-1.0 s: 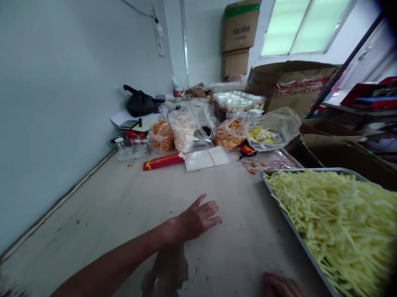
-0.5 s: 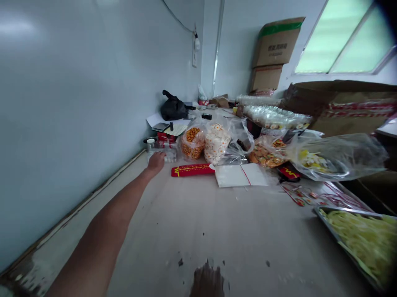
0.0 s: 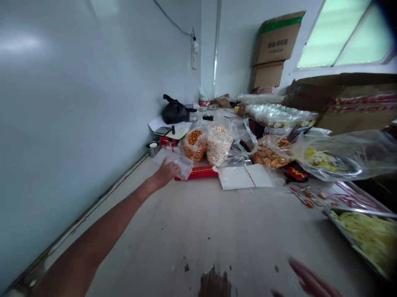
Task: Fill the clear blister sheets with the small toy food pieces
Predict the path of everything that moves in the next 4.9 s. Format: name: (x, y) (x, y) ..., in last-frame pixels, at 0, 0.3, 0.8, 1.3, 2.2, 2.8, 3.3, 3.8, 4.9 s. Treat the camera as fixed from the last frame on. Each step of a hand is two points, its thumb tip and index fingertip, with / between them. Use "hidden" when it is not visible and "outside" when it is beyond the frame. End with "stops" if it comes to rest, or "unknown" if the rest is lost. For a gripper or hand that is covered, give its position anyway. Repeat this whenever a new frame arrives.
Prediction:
stack of clear blister trays: (174, 163) (182, 226) outside outside (134, 286) (187, 281) outside outside outside
clear blister tray: hidden hidden hidden (95, 264) (59, 277) stops
clear blister tray: hidden hidden hidden hidden (138, 257) (116, 264) (97, 284) stops
left hand: (175, 172)/(179, 175) (185, 250)/(199, 255) (136, 296)/(133, 286) (84, 241)/(72, 257) (123, 236)/(122, 250) (94, 263)/(95, 257) (104, 278)/(94, 254) (132, 267)/(128, 274) (187, 284)/(181, 281)
right hand: (251, 262)/(267, 227) (189, 257)/(199, 208) outside/(177, 253) (172, 276)/(186, 245) (138, 277)/(168, 226) (182, 279)/(192, 246) outside/(185, 243) (182, 292)/(192, 251) outside/(258, 269)

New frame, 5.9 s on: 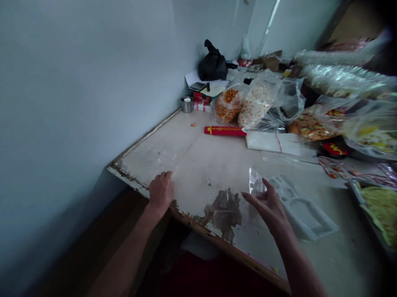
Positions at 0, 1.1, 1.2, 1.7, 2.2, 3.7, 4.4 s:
stack of clear blister trays: (301, 208) (301, 208) (301, 208) (291, 197) (303, 212) (346, 251) outside
clear blister tray: (183, 183) (189, 185) (189, 185) (194, 188) (194, 188) (194, 188) hidden
clear blister tray: (257, 191) (220, 209) (221, 206) (223, 204) (223, 204) (223, 204) hidden
left hand: (172, 182)/(172, 175) (178, 178)/(179, 174) (177, 179)/(178, 174) (223, 185)/(219, 173) (292, 202)/(280, 198) (342, 229)/(305, 222) outside/(383, 261)
right hand: (245, 193)/(263, 180) (215, 196)/(218, 183) (213, 197)/(218, 182) (279, 204)/(301, 182) (268, 219)/(293, 195) (337, 247)/(329, 224) unknown

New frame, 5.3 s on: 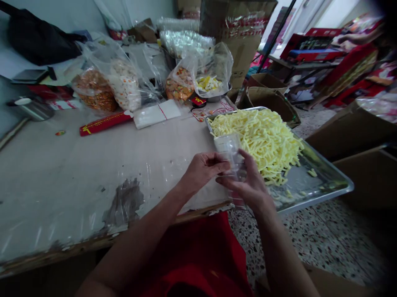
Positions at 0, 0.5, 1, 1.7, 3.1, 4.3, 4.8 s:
stack of clear blister trays: (231, 163) (174, 125) (175, 135) (175, 135) (142, 132) (76, 144) (79, 138)
clear blister tray: hidden (116, 154) (162, 171) (202, 193) hidden hidden hidden
left hand: (237, 164)/(231, 166) (97, 133)/(103, 147) (143, 135)/(148, 149) (187, 213)/(187, 194) (83, 155)/(92, 154) outside (0, 141)/(16, 148)

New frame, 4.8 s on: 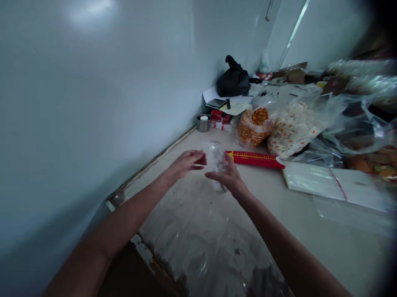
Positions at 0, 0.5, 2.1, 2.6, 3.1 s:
stack of clear blister trays: (238, 168) (245, 165) (330, 200) (317, 202) hidden
clear blister tray: hidden hidden (290, 190) (313, 205) (340, 221)
left hand: (205, 151)/(203, 157) (205, 153)/(199, 157) (287, 175)/(274, 181) (326, 204)/(305, 199) (339, 210)/(312, 209)

